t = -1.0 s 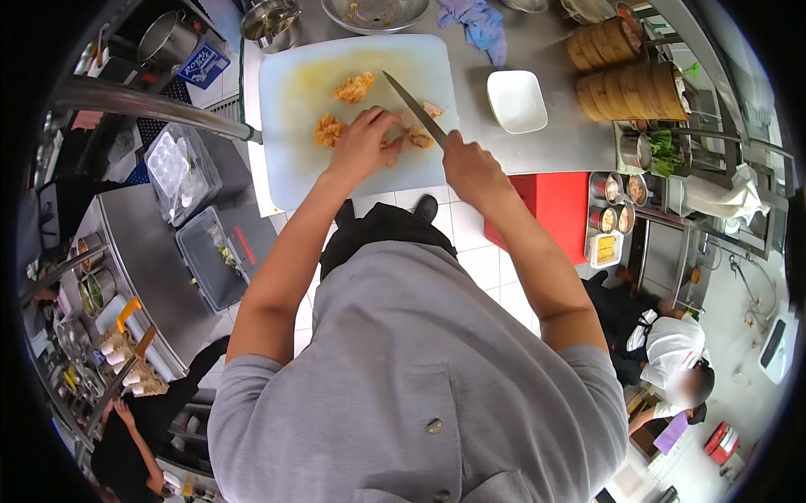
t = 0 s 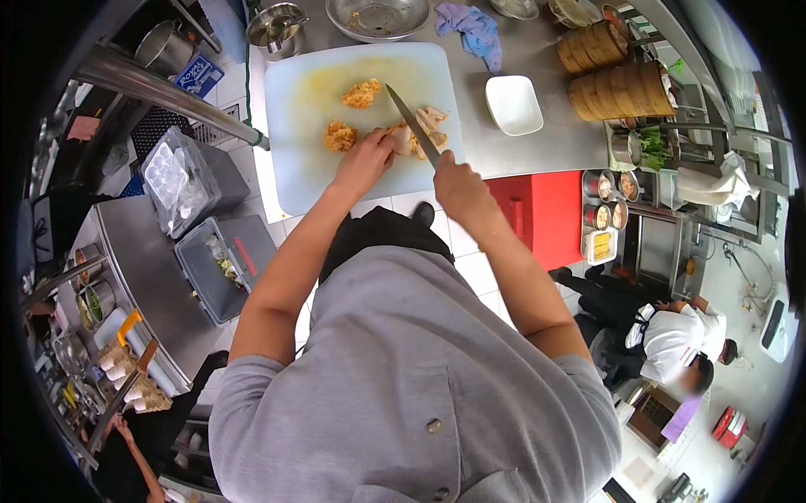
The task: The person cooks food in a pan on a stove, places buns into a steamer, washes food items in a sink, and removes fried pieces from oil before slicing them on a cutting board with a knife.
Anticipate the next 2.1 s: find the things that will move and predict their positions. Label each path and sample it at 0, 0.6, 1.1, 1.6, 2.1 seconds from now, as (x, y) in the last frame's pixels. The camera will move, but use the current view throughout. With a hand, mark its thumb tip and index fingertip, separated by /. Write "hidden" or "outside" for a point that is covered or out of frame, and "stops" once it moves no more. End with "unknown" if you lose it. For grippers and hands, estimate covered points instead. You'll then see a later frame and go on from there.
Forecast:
chef's knife with yellow handle: (419, 135) (403, 126) (396, 126) (466, 173) (497, 156)
sliced fried chicken pieces: (421, 132) (414, 131) (416, 131) (432, 124) (478, 98)
left hand: (391, 156)/(390, 144) (379, 159)/(381, 149) (368, 176)/(361, 155) (463, 139)/(433, 102) (488, 102)/(488, 89)
right hand: (442, 169)/(448, 166) (420, 166)/(427, 163) (408, 164)/(416, 164) (477, 187)/(477, 194) (503, 167)/(503, 175)

